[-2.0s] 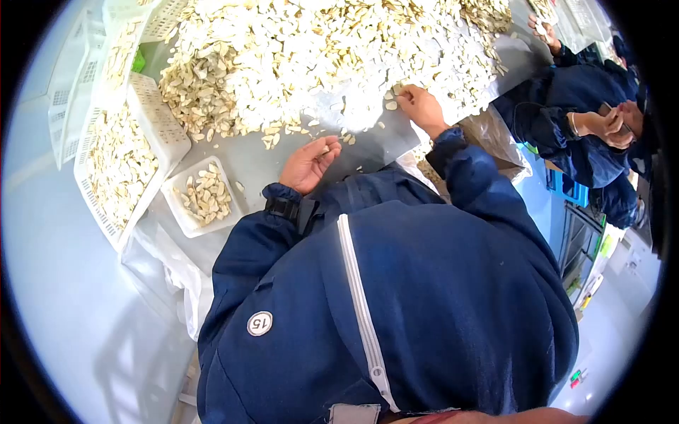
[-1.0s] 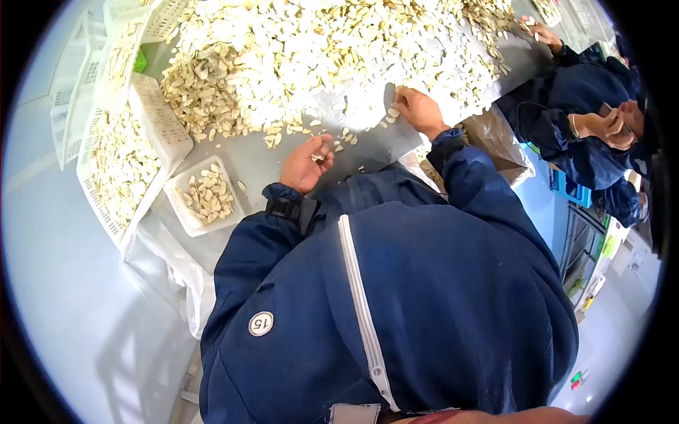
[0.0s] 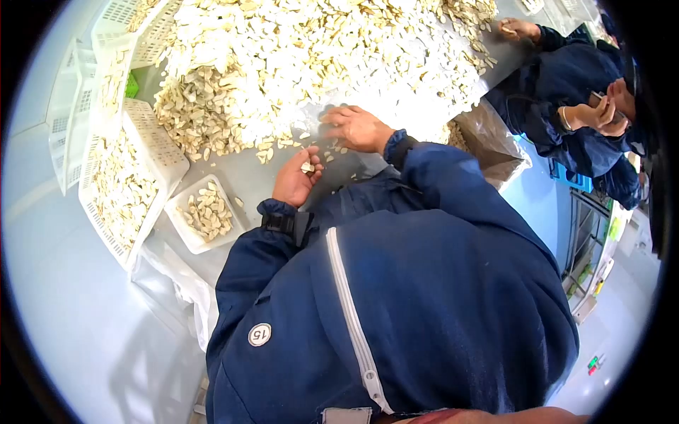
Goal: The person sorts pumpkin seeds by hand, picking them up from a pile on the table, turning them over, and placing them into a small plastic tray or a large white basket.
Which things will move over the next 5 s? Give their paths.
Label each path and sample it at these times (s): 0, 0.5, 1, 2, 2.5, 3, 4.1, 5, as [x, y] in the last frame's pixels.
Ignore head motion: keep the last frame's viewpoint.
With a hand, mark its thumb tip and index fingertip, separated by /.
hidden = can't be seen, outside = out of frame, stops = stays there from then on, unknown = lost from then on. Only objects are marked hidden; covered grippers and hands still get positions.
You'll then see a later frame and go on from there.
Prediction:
handful of pale seeds: [307, 167] [309, 162] [308, 165] [298, 178] [291, 185] [292, 174] [279, 202] [276, 217]
left hand: [303, 152]/[314, 149] [305, 147]/[316, 144] [304, 150]/[315, 147] [291, 166]/[301, 164] [284, 171]/[294, 167] [284, 160]/[296, 157] [271, 191]/[280, 185] [267, 205]/[275, 198]
right hand: [343, 137]/[329, 130] [394, 142]/[383, 135] [396, 89]/[392, 82] [295, 139]/[300, 132] [358, 149]/[355, 145] [341, 99]/[324, 92] [298, 122]/[293, 115] [298, 181]/[296, 174]

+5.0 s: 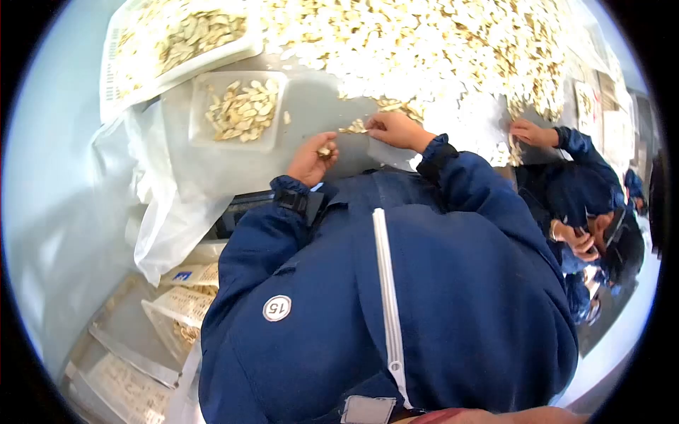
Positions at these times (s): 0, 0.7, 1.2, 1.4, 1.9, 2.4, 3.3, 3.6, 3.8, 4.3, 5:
handful of pale seeds: [324, 153] [358, 138] [374, 132] [371, 134] [374, 133] [373, 135] [363, 139] [362, 140] [362, 139] [366, 139] [387, 134]
left hand: [325, 136]/[334, 135] [362, 123]/[370, 123] [379, 118]/[387, 120] [377, 120]/[384, 121] [381, 118]/[387, 120] [378, 120]/[386, 121] [368, 123]/[376, 124] [366, 124]/[375, 126] [367, 124]/[375, 125] [372, 124]/[380, 124] [397, 118]/[395, 121]
right hand: [371, 133]/[369, 127] [435, 113]/[433, 105] [419, 102]/[420, 89] [442, 108]/[442, 98] [441, 116]/[442, 107] [425, 117]/[426, 111] [410, 113]/[406, 102] [410, 114]/[409, 105] [406, 113]/[406, 106] [409, 110]/[409, 105] [403, 131]/[401, 129]

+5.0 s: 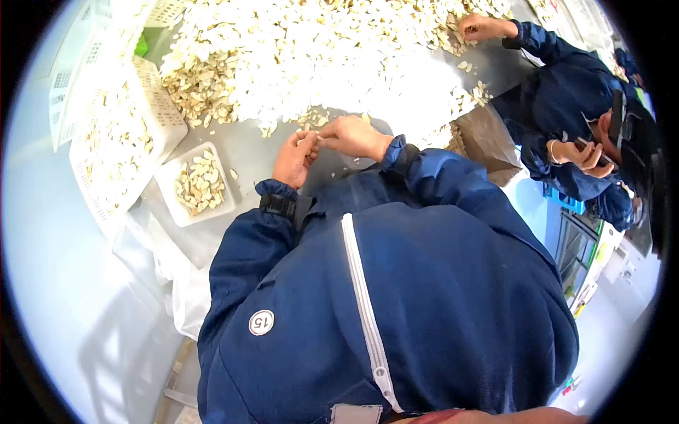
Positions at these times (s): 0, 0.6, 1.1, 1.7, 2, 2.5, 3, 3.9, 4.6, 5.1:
handful of pale seeds: [311, 152] [308, 145] [306, 151] [316, 154] [313, 154] [317, 144] [322, 134] [307, 148] stops
white oval seed: hidden hidden hidden hidden [385, 99] [351, 110] hidden hidden hidden hidden
left hand: [311, 133]/[314, 134] [306, 131]/[308, 130] [303, 132]/[312, 132] [317, 138]/[328, 137] [315, 137]/[324, 134] [336, 122]/[341, 116] [322, 115]/[325, 116] [308, 129]/[317, 126] stops
right hand: [323, 141]/[324, 139] [379, 106]/[370, 99] [379, 95]/[379, 91] [386, 111]/[382, 104] [390, 104]/[393, 102] [359, 116]/[356, 113] [374, 114]/[374, 107] [395, 81]/[398, 76] [417, 86]/[418, 79] [399, 81]/[401, 75]

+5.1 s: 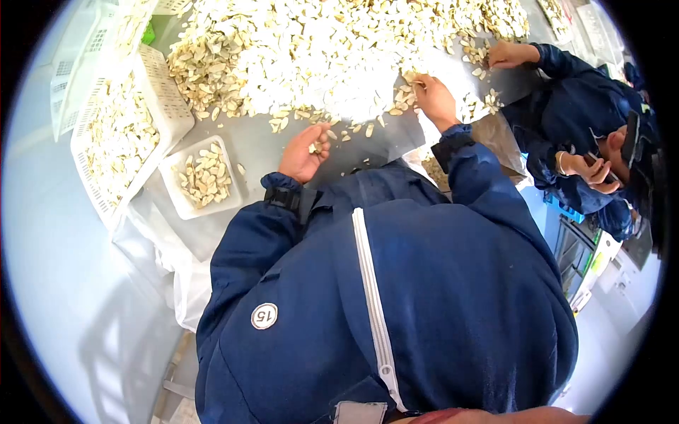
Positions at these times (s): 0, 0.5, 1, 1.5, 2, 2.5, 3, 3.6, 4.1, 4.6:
handful of pale seeds: [315, 147] [315, 148] [320, 146] [316, 147] [317, 143] [328, 137] stops
pale oblong seed: hidden hidden hidden hidden [392, 89] [332, 133] hidden hidden hidden hidden
left hand: [317, 128]/[327, 128] [318, 128]/[327, 128] [322, 127]/[332, 128] [317, 128]/[327, 128] [318, 123]/[329, 125] [328, 118]/[341, 119] [327, 119]/[338, 125] stops
right hand: [415, 85]/[417, 79] [401, 97]/[391, 99] [372, 121]/[365, 112] [420, 99]/[415, 93] [398, 92]/[399, 87] [379, 102]/[372, 103] [424, 81]/[427, 78] [404, 81]/[402, 73] [402, 99]/[400, 94] [420, 92]/[419, 83]

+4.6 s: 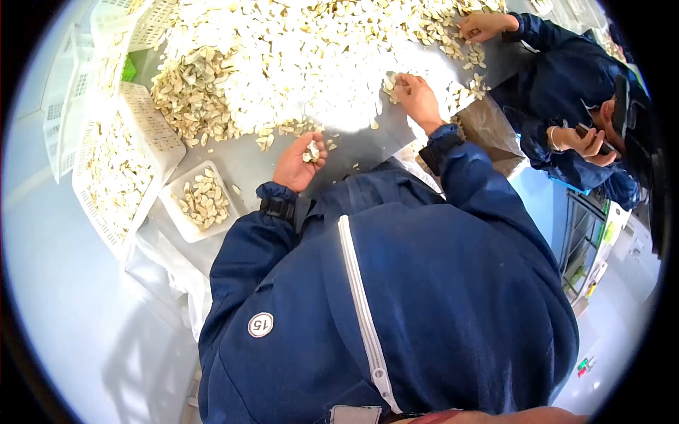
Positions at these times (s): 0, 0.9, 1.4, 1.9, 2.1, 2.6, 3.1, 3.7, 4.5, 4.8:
handful of pale seeds: [311, 153] [312, 153] [312, 152] [327, 145] [333, 137] [320, 145] [308, 156] stops
white oval seed: hidden hidden hidden [362, 112] [347, 118] hidden hidden hidden hidden hidden
left hand: [308, 134]/[318, 137] [308, 134]/[319, 138] [309, 133]/[320, 137] [328, 126]/[338, 128] [338, 116]/[343, 115] [321, 124]/[329, 131] [305, 138]/[312, 143] [311, 129]/[321, 133] [313, 133]/[325, 137] [309, 135]/[321, 137]
right hand: [399, 90]/[397, 80] [368, 123]/[358, 111] [414, 84]/[417, 79] [369, 110]/[360, 105] [356, 116]/[347, 111] [362, 109]/[360, 104] [329, 106]/[324, 99] [427, 119]/[420, 111] [414, 94]/[414, 86] [430, 101]/[430, 90]

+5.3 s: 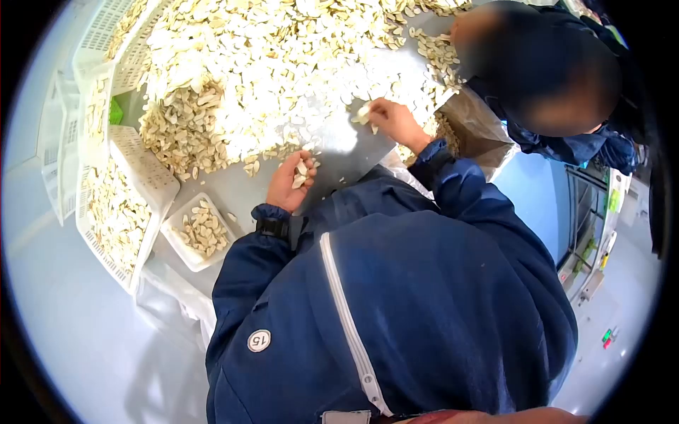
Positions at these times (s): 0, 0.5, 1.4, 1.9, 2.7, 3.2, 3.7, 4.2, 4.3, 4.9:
handful of pale seeds: [301, 175] [300, 176] [280, 188] [279, 191] [278, 191] [282, 184] [283, 179] [278, 186] [277, 187] [283, 182]
broad pale seed: hidden hidden hidden hidden hidden [320, 124] [279, 175] hidden hidden hidden
left hand: [295, 154]/[306, 155] [288, 155]/[301, 157] [273, 171]/[281, 167] [270, 175]/[278, 171] [270, 174]/[278, 171] [274, 168]/[284, 165] [272, 163]/[286, 159] [266, 170]/[278, 169] [264, 171]/[276, 169] [280, 165]/[285, 162]
right hand: [370, 117]/[370, 113] [385, 127]/[381, 118] [319, 157]/[301, 153] [339, 104]/[327, 101] [312, 119]/[304, 105] [320, 126]/[315, 109] [307, 147]/[300, 134] [302, 138]/[289, 139] [294, 139]/[282, 137] [291, 173]/[297, 172]

